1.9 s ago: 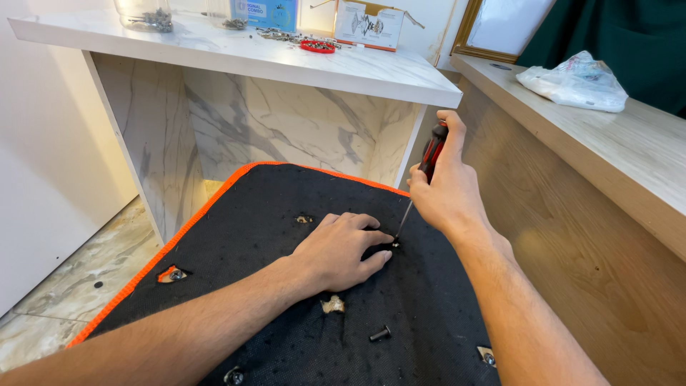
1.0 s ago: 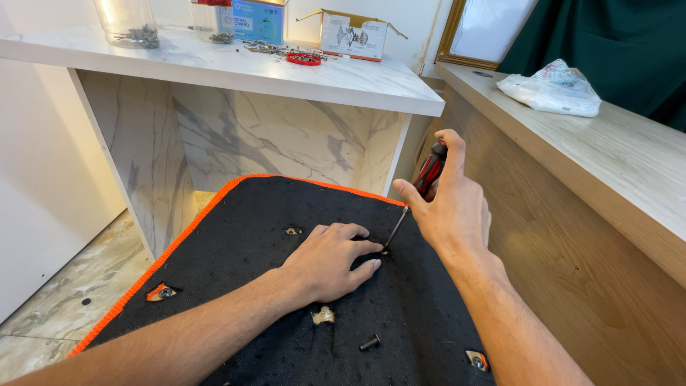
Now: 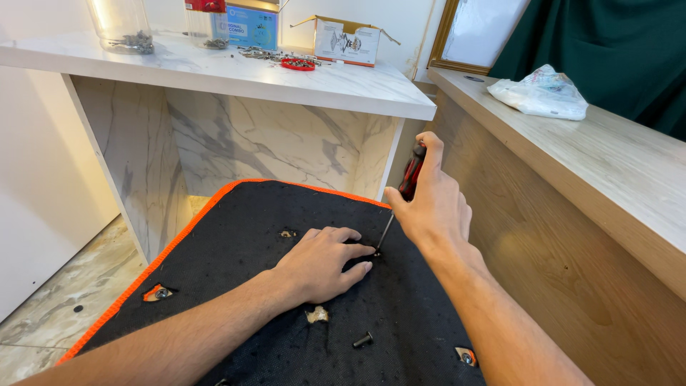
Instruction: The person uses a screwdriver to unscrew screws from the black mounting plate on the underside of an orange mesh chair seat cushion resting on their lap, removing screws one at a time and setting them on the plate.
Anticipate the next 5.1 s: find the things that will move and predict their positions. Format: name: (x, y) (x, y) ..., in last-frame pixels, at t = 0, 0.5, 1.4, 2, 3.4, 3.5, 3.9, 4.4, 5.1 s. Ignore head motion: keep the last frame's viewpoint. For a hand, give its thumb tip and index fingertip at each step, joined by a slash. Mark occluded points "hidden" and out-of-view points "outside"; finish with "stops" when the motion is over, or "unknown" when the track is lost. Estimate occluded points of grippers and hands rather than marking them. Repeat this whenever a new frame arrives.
left hand: (366, 268)/(369, 251) (367, 269)/(369, 251) (368, 268)/(371, 251) (366, 262)/(363, 229) (366, 264)/(365, 233) (366, 263)/(364, 234) (365, 265)/(362, 237) (365, 264)/(357, 237) (365, 263)/(368, 245)
right hand: (394, 192)/(425, 140) (395, 185)/(421, 132) (402, 176)/(428, 140) (438, 152)/(414, 166) (440, 153)/(399, 156) (429, 152)/(401, 158) (415, 152)/(397, 161) (424, 151)/(401, 163) (411, 151)/(403, 162)

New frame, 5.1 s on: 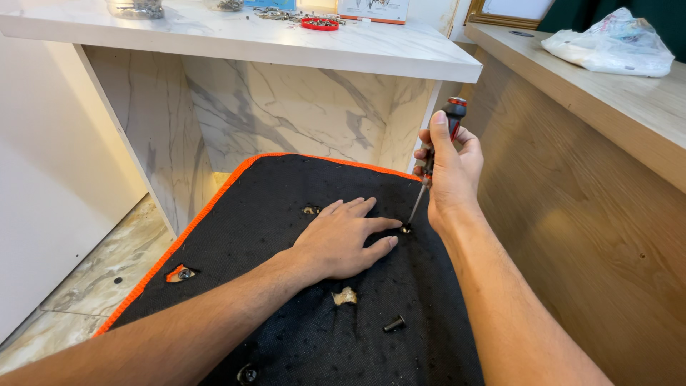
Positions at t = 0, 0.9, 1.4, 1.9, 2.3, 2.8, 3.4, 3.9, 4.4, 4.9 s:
left hand: (392, 243)/(395, 224) (391, 246)/(393, 228) (390, 247)/(390, 227) (391, 245)/(391, 225) (388, 243)/(388, 221) (387, 236)/(373, 207) (377, 238)/(368, 211) stops
right hand: (447, 116)/(436, 129) (456, 116)/(431, 137) (466, 128)/(421, 135) (452, 124)/(421, 135) (444, 120)/(420, 128) (450, 114)/(427, 126) (450, 119)/(423, 122) (443, 114)/(422, 117) (471, 125)/(436, 131) (448, 120)/(419, 129)

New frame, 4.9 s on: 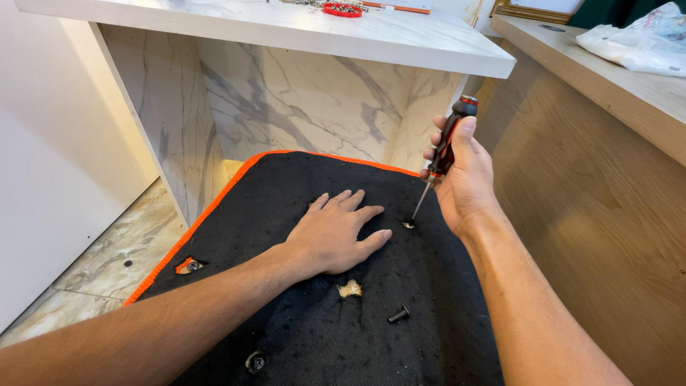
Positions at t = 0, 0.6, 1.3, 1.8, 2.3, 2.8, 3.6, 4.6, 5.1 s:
right hand: (469, 118)/(437, 126) (475, 111)/(442, 129) (459, 115)/(443, 127) (472, 118)/(443, 127) (460, 123)/(428, 133) (468, 112)/(436, 121) (441, 113)/(433, 121) (466, 112)/(452, 118) (472, 117)/(444, 118)

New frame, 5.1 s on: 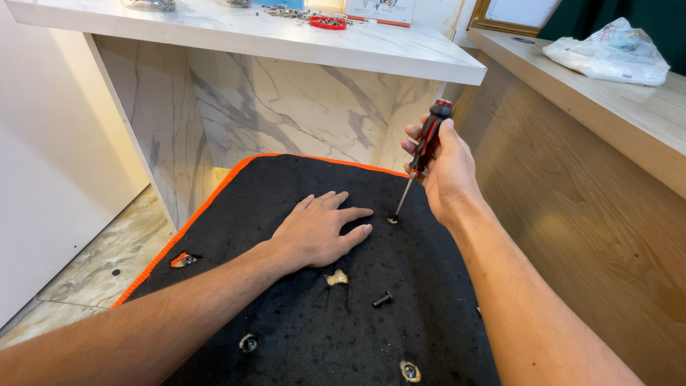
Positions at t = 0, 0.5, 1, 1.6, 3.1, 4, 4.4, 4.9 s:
red and black screwdriver: (421, 157) (431, 162) (427, 158) (420, 158) (468, 230) (434, 226) (439, 227) (443, 230)
black screw: (383, 299) (383, 299) (383, 299) (383, 299) (384, 297) (358, 232) (365, 240) (366, 241)
left hand: (366, 231)/(364, 213) (366, 230)/(365, 212) (367, 231)/(374, 216) (367, 233)/(380, 218) (376, 307)/(373, 276) (358, 239)/(354, 233) (361, 240)/(360, 235) (360, 241)/(366, 224)
right hand: (446, 118)/(421, 121) (429, 127)/(428, 129) (422, 126)/(434, 132) (436, 121)/(421, 128) (491, 222)/(489, 222) (444, 211)/(491, 204) (447, 215)/(500, 208) (452, 216)/(507, 214)

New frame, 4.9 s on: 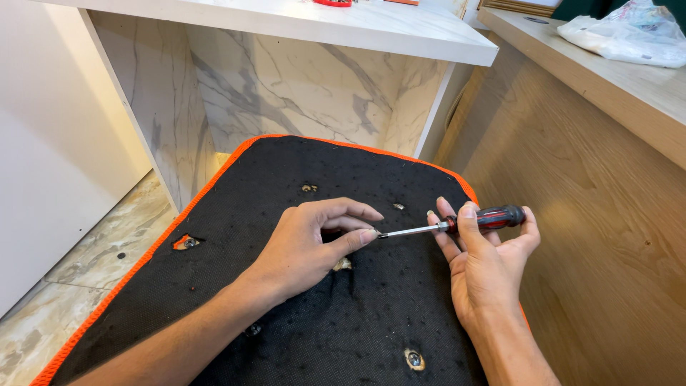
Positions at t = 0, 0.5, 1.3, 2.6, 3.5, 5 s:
red and black screwdriver: (457, 223) (456, 223) (456, 223) (451, 218) (342, 93) (312, 105)
black screw: (377, 235) (376, 233) (378, 233) (369, 240) (306, 167) (307, 179)
left hand: (371, 236)/(377, 218) (369, 242)/(379, 228) (372, 241)/(378, 231) (368, 249)/(370, 237) (316, 172)/(317, 158) (308, 195)/(296, 176)
right hand: (468, 209)/(525, 207) (466, 209)/(529, 210) (465, 210)/(523, 212) (460, 206)/(524, 193) (336, 85)/(375, 30) (304, 98)/(313, 34)

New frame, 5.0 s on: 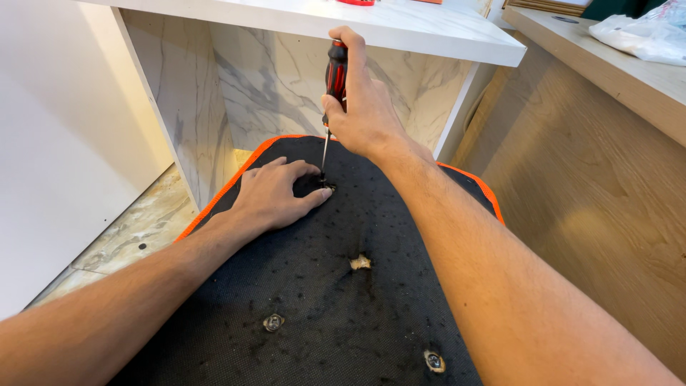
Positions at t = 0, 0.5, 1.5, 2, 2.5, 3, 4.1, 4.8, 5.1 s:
red and black screwdriver: (331, 105) (325, 106) (323, 110) (320, 113) (325, 117) (338, 119) (337, 117) (327, 114) (324, 113)
left hand: (324, 197)/(312, 176) (319, 205)/(319, 181) (318, 205)/(315, 181) (318, 206)/(314, 181) (317, 205)/(294, 173) (317, 206)/(299, 177) stops
right hand: (323, 98)/(335, 32) (315, 99)/(323, 35) (310, 101)/(315, 33) (314, 111)/(317, 48) (316, 115)/(327, 46) (328, 104)/(348, 43) (326, 110)/(346, 49) (313, 111)/(331, 54) (315, 110)/(324, 47)

